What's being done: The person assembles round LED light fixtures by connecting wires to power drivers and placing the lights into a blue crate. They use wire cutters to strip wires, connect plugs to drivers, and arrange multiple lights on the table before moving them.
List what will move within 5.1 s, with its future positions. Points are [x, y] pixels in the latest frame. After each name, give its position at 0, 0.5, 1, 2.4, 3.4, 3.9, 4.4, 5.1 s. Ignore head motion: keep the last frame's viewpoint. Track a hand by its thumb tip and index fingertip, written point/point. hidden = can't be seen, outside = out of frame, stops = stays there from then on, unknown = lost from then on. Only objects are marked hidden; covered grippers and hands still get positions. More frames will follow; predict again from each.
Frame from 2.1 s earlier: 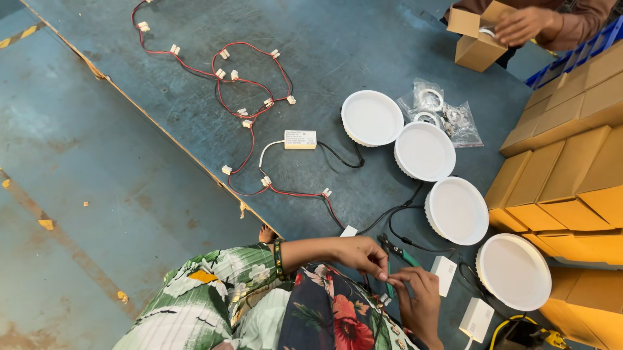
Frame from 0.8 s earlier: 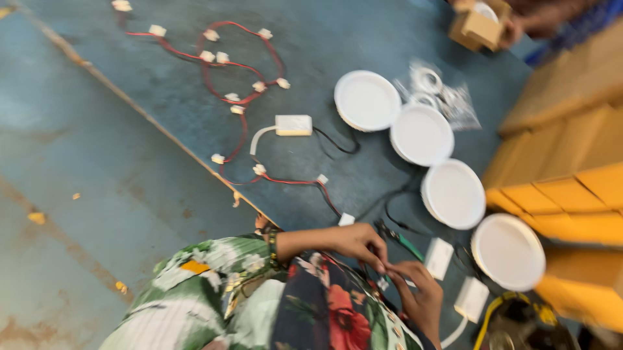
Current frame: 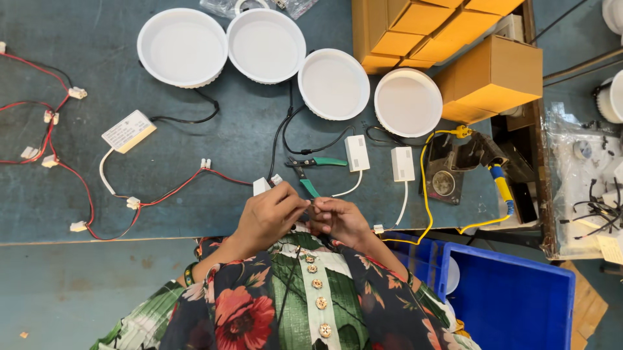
white LED driver box: [262, 188] [272, 194] [303, 181] [323, 195] [316, 196] [310, 191] stops
red and black wire harness with white connectors: [133, 203] [133, 203] [133, 203] [133, 203] [148, 227] [145, 219] [143, 216] [143, 213]
left hand: [303, 209]/[302, 204] [282, 194]/[278, 192] [302, 160]/[297, 153] [262, 177]/[264, 178] [295, 229]/[294, 206] [293, 226]/[289, 199] [292, 223]/[279, 202] [291, 219]/[288, 205]
right hand: [321, 200]/[327, 213] [306, 197]/[299, 192] [311, 158]/[300, 165] [322, 186]/[322, 186] [315, 213]/[317, 212] [309, 213]/[311, 210] [306, 213]/[308, 213] [309, 207]/[304, 199]

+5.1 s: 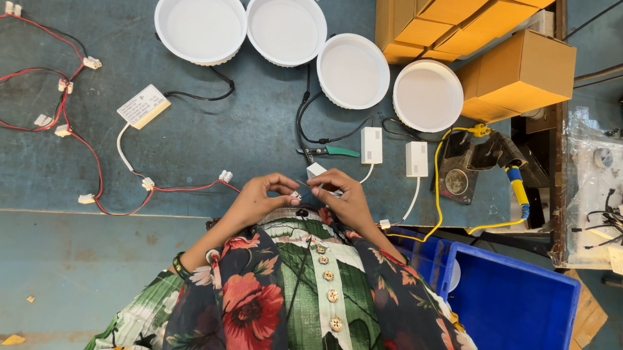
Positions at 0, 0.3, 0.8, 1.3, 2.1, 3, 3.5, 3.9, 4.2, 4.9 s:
white LED driver with printed label: [143, 106] [143, 106] [143, 106] [143, 106] [143, 106] [143, 106] [129, 103] [129, 102] [142, 105] [142, 105]
white LED driver box: [316, 172] [315, 172] [317, 172] [317, 171] [318, 171] [317, 183] [284, 143] [260, 149] [262, 157] [262, 157]
left hand: [296, 203]/[293, 188] [294, 201]/[294, 194] [294, 199]/[295, 192] [296, 202]/[295, 195] [296, 200]/[294, 194] [201, 144]/[192, 134] [130, 116]/[115, 104] [141, 112]/[114, 80] [204, 177]/[190, 161] [215, 162]/[215, 154]
right hand: [315, 191]/[311, 184] [307, 195]/[306, 194] [311, 199]/[312, 193] [309, 200]/[311, 195] [303, 199]/[307, 195] [317, 190]/[333, 172] [278, 149]/[303, 126] [267, 171]/[287, 144] [286, 205]/[308, 192] [314, 282]/[327, 279]

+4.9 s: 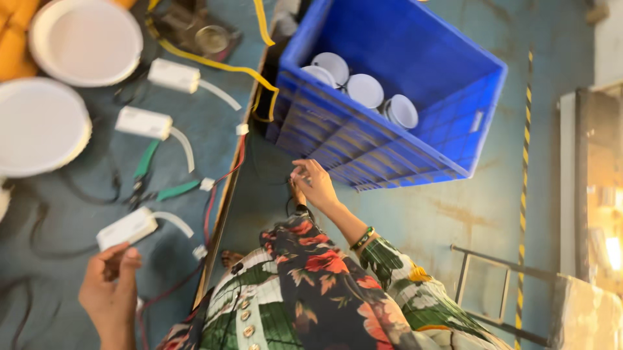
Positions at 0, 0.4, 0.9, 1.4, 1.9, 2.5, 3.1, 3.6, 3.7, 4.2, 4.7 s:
round white LED light: [402, 111] [402, 111] [402, 111] [391, 106] [392, 111] [409, 106] [455, 1] outside outside outside hidden
round white LED light: hidden hidden hidden [378, 100] [379, 107] [393, 99] [419, 21] outside outside outside outside
white LED driver box: hidden hidden hidden hidden hidden hidden hidden [331, 74] [294, 98] [183, 278] [68, 332]
white LED driver box: hidden hidden hidden hidden hidden hidden hidden [297, 56] [260, 75] [117, 257] outside
left hand: [132, 252]/[125, 251] [327, 132]/[324, 124] [343, 131]/[346, 118] [329, 139]/[327, 136] [327, 144]/[321, 144] [339, 144]/[338, 133] [359, 99]/[341, 76] [296, 136]/[245, 100] [261, 154]/[209, 129] [124, 219]/[83, 231] [32, 253]/outside
right hand: [293, 175]/[295, 162] [373, 101]/[372, 99] [412, 114]/[405, 119] [396, 103]/[386, 108] [393, 111]/[383, 111] [410, 115]/[405, 112] [460, 13]/outside outside outside outside unknown

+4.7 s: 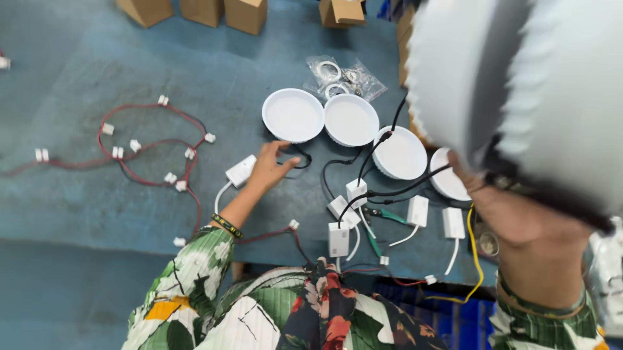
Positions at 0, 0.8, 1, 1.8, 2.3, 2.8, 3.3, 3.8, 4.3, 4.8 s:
round white LED light: [293, 115] [293, 115] [293, 115] [293, 115] [293, 115] [293, 115] [293, 115] [293, 115] [293, 115] [257, 69]
round white LED light: [569, 102] [306, 193] [303, 190] [203, 78] [194, 74] stops
round white LED light: [453, 83] [294, 228] [290, 228] [305, 189] [433, 186] [318, 193] [290, 201] [284, 183] [321, 176] [275, 120]
white LED driver box: [338, 239] hidden hidden [313, 242] [311, 237] [205, 128] [180, 78] stops
white LED driver box: [356, 192] [331, 175] [331, 175] [331, 175] [331, 175] [331, 175] [331, 175] [334, 183] [364, 209] [296, 211]
left hand: [298, 159]/[287, 142] [281, 199]/[274, 190] [275, 184]/[272, 186] [199, 77]/[166, 78] [286, 234]/[300, 217] [170, 114]/[175, 113] [267, 195]/[273, 170] [271, 157]/[274, 147] [304, 156]/[303, 144] [254, 107]/[254, 93]
right hand: outside/[539, 77] [324, 210]/[319, 206] [348, 202]/[324, 200] [324, 203]/[319, 206] [440, 209]/[434, 187] [335, 213]/[332, 212] [313, 221]/[318, 215] [346, 215]/[353, 210] [374, 251]/[370, 247] [299, 243]/[296, 243]

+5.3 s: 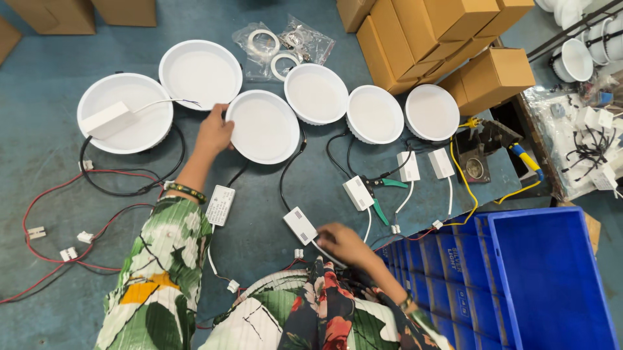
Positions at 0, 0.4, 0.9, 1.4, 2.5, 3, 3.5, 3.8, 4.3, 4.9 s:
round white LED light: [201, 75] [199, 72] [161, 118] [127, 166] [135, 167] stops
round white LED light: [125, 113] [125, 113] [65, 135] [27, 193] hidden [59, 197] stops
round white LED light: [263, 126] [255, 123] [250, 116] [243, 109] stops
white LED driver box: [300, 226] [299, 226] [299, 226] [299, 226] [228, 195] [230, 196] [236, 194] [257, 195] [260, 231] [263, 235]
green-handled wire cutters: [379, 192] [379, 192] [379, 192] [379, 192] [379, 192] [381, 197] [406, 164] [423, 215] [392, 265] [377, 193]
left hand: [233, 120]/[230, 106] [207, 112]/[202, 101] [147, 153]/[146, 146] [111, 210]/[108, 200] [242, 242]/[249, 218] [249, 269]/[249, 243] [264, 243]/[262, 233] [287, 224]/[287, 217] [265, 231]/[264, 245] [251, 155]/[248, 132]
right hand: [319, 242]/[319, 232] [292, 169]/[286, 174] [265, 133]/[256, 139] [302, 169]/[297, 172] [367, 242]/[366, 240] [361, 198]/[374, 199] [419, 149]/[407, 152] [432, 208]/[432, 220] [385, 288]/[385, 274] [377, 202]/[382, 194]

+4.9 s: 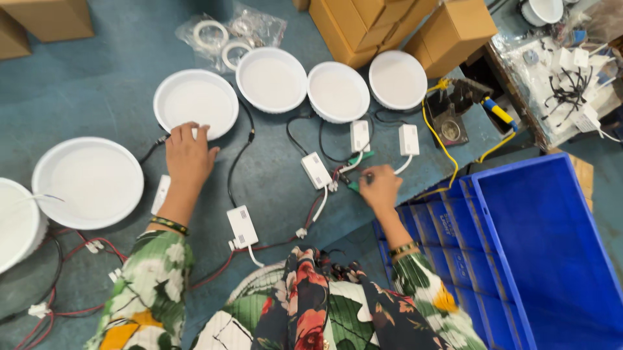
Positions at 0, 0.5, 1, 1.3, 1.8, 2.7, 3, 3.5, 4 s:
round white LED light: [88, 183] [88, 183] [88, 183] [88, 183] [88, 183] [87, 179] [100, 190] [89, 216] [89, 216]
round white LED light: [272, 80] [269, 79] [264, 97] [266, 96] [276, 123] [268, 124] stops
round white LED light: [338, 91] [338, 91] [334, 105] [337, 105] [342, 97] [328, 106] stops
round white LED light: [14, 226] [14, 226] [14, 226] [14, 226] [14, 226] outside outside outside outside
round white LED light: [196, 105] [195, 108] [199, 157] stops
left hand: [216, 150]/[208, 127] [208, 143]/[220, 134] [218, 201]/[223, 181] [270, 142]/[271, 119] [283, 160]/[285, 157] [73, 221]/[74, 197] [66, 242]/[79, 224] [75, 281]/[68, 264] [57, 321]/[40, 316]
right hand: [356, 179]/[360, 170] [275, 120]/[283, 99] [309, 150]/[312, 132] [300, 124]/[292, 103] [333, 124]/[323, 111] [175, 218]/[145, 208] [170, 218]/[145, 210] [236, 284]/[232, 274] [236, 252]/[233, 244]

